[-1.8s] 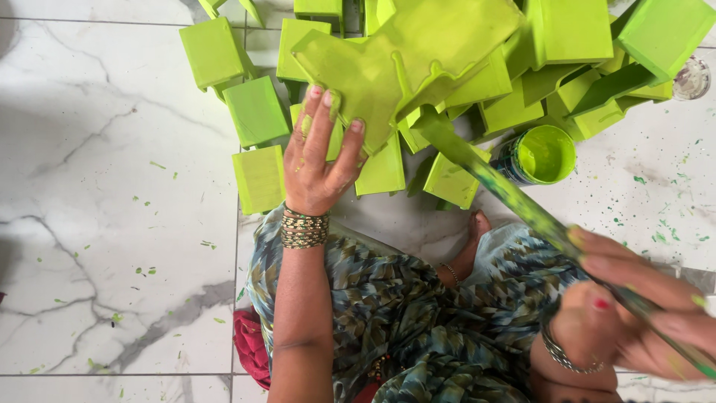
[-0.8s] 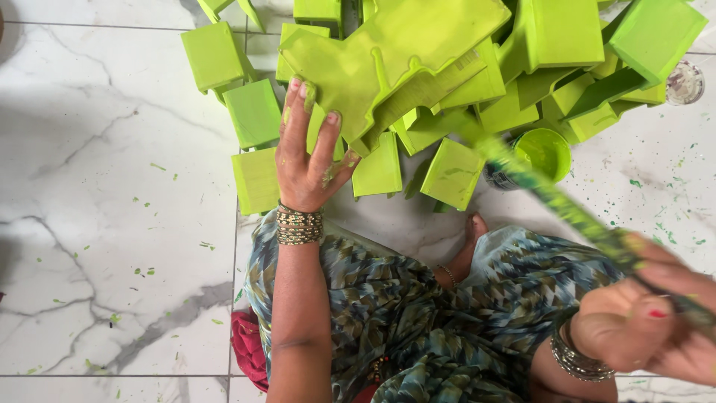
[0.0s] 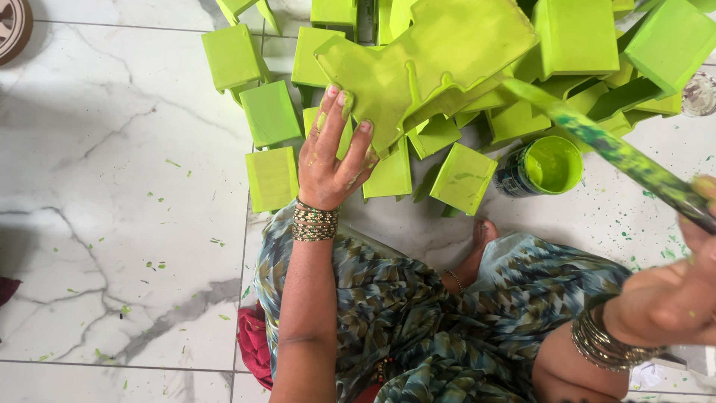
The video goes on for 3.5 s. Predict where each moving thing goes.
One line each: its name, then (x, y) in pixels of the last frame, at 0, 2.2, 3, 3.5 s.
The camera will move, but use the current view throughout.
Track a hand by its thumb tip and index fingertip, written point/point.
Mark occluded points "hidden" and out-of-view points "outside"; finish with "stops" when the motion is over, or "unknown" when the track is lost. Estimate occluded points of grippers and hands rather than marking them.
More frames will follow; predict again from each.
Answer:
lime green U-shaped wooden holder: (427, 65) (353, 60) (346, 65) (357, 55)
long paint-covered green paintbrush: (621, 154) (592, 147) (621, 147) (619, 161)
left hand: (370, 143)/(365, 124) (347, 146)/(301, 94) (344, 147)/(295, 92) (349, 134)/(288, 75)
right hand: (710, 247)/(692, 203) outside outside outside

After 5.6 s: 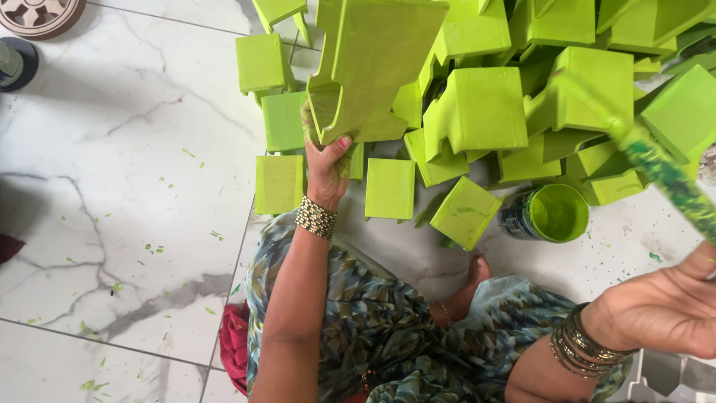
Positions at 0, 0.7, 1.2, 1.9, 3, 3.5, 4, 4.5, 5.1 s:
lime green U-shaped wooden holder: (367, 65) (396, 98) (407, 92) (418, 97) (422, 96) (424, 95) (423, 99) (429, 97) (419, 97)
long paint-covered green paintbrush: (654, 166) (604, 189) (515, 235) (507, 230) (536, 242) (548, 242) (521, 250) (515, 246) (526, 247)
left hand: (349, 141)/(318, 95) (387, 141)/(315, 95) (397, 148)/(322, 102) (403, 152)/(334, 103) (407, 153)/(338, 106) (406, 154)/(338, 107) (406, 152)/(346, 103) (412, 153)/(352, 105) (409, 151)/(346, 104)
right hand: outside (710, 283)/(709, 263) (602, 308)/(679, 333) (614, 316)/(643, 310) (629, 307)/(696, 315) (653, 315)/(710, 311) (619, 312)/(678, 320) (603, 308)/(669, 321) (599, 309)/(668, 322)

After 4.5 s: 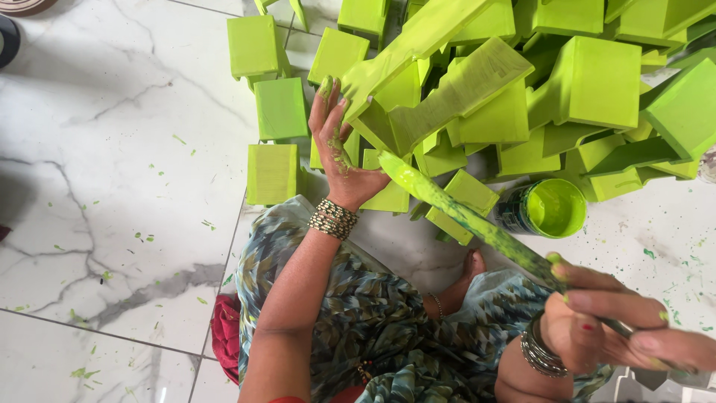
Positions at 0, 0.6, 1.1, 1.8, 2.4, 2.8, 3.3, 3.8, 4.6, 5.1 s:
lime green U-shaped wooden holder: (425, 90) (414, 89) (412, 89) (450, 85) (458, 91) (464, 93) (441, 89) (418, 101) (453, 88) (486, 109)
long paint-covered green paintbrush: (509, 246) (521, 248) (519, 253) (529, 218) (526, 229) (529, 233) (630, 221) (607, 197) (683, 189) (574, 243)
left hand: (406, 147)/(344, 97) (404, 145)/(337, 95) (401, 145)/(336, 95) (418, 162)/(360, 113) (422, 168)/(365, 115) (423, 173)/(371, 120) (410, 163)/(348, 113) (406, 152)/(335, 112) (423, 166)/(357, 119) (437, 182)/(393, 140)
right hand: (596, 314)/(663, 329) (592, 315)/(662, 330) (582, 329)/(652, 331) (610, 303)/(695, 319) (616, 306)/(692, 317) (616, 314)/(683, 328) (708, 327)/outside (625, 196)/(640, 193) outside (714, 327)/outside

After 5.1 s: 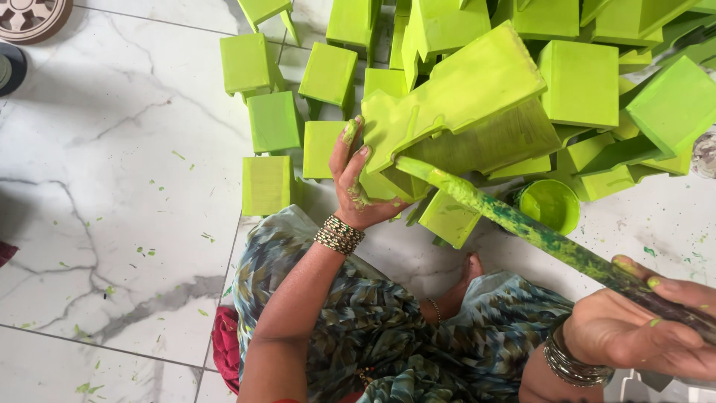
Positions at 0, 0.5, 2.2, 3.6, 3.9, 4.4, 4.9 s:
lime green U-shaped wooden holder: (459, 114) (455, 111) (446, 104) (439, 96) (437, 95) (436, 94) (423, 91)
long paint-covered green paintbrush: (554, 244) (546, 240) (523, 246) (477, 263) (479, 266) (463, 263) (600, 247)
left hand: (417, 188)/(368, 148) (418, 185)/(365, 146) (415, 178)/(359, 141) (413, 177)/(349, 136) (412, 177)/(347, 135) (412, 174)/(348, 134) (405, 177)/(333, 130)
right hand: (691, 325)/(701, 302) (656, 311)/outside (560, 319)/(575, 356) (543, 337)/(541, 300) (562, 327)/(550, 324) (534, 326)/(539, 314) (681, 349)/outside

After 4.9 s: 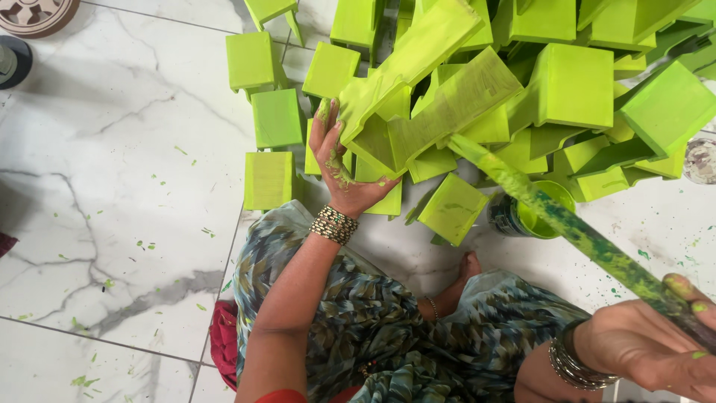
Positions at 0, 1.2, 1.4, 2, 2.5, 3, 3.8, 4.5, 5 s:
lime green U-shaped wooden holder: (425, 87) (406, 97) (410, 90) (421, 93) (432, 91) (444, 96) stops
long paint-covered green paintbrush: (593, 241) (582, 226) (638, 204) (579, 219) (506, 230) (480, 244) (468, 239) (514, 221) (517, 229)
left hand: (405, 171)/(337, 123) (397, 159)/(325, 117) (399, 160)/(326, 118) (400, 169)/(336, 129) (401, 172)/(345, 135) (406, 174)/(363, 140) (405, 173)/(368, 139) (398, 169)/(378, 146) (393, 167)/(384, 154)
right hand: (669, 337)/outside (609, 331)/(687, 327) (632, 337)/outside (609, 370)/(686, 390) (577, 362)/(636, 356) (549, 326)/(518, 294) (526, 342)/(549, 341) (563, 320)/(599, 315) (604, 351)/(573, 348)

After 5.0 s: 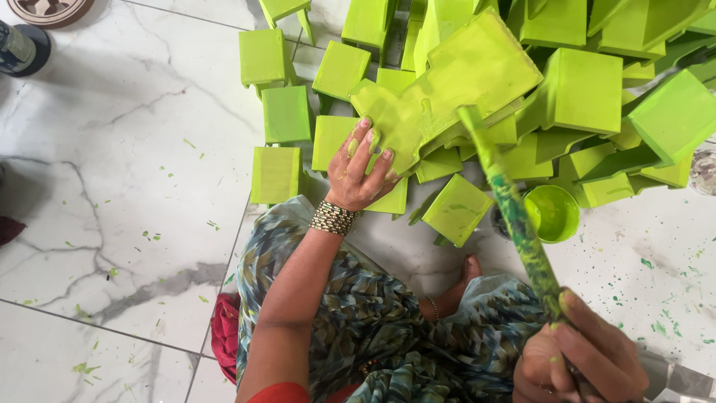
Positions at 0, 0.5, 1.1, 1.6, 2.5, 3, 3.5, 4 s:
lime green U-shaped wooden holder: (447, 95) (455, 105) (467, 121) (454, 121) (443, 94) (441, 89) (452, 101) (453, 103)
long paint-covered green paintbrush: (520, 229) (589, 219) (595, 195) (584, 212) (587, 237) (486, 249) (489, 249) (516, 253)
left hand: (399, 165)/(390, 151) (396, 161)/(400, 165) (403, 169)/(407, 178) (397, 165)/(403, 176) (399, 167)/(379, 152) (392, 163)/(375, 148) (388, 157)/(393, 160) (388, 158)/(392, 159)
right hand: (603, 352)/(573, 349) (590, 313)/(607, 312) (604, 299)/(636, 320) (588, 293)/(619, 325) (607, 373)/(633, 371) outside/(556, 384) (562, 335)/(552, 342) (594, 353)/(608, 346)

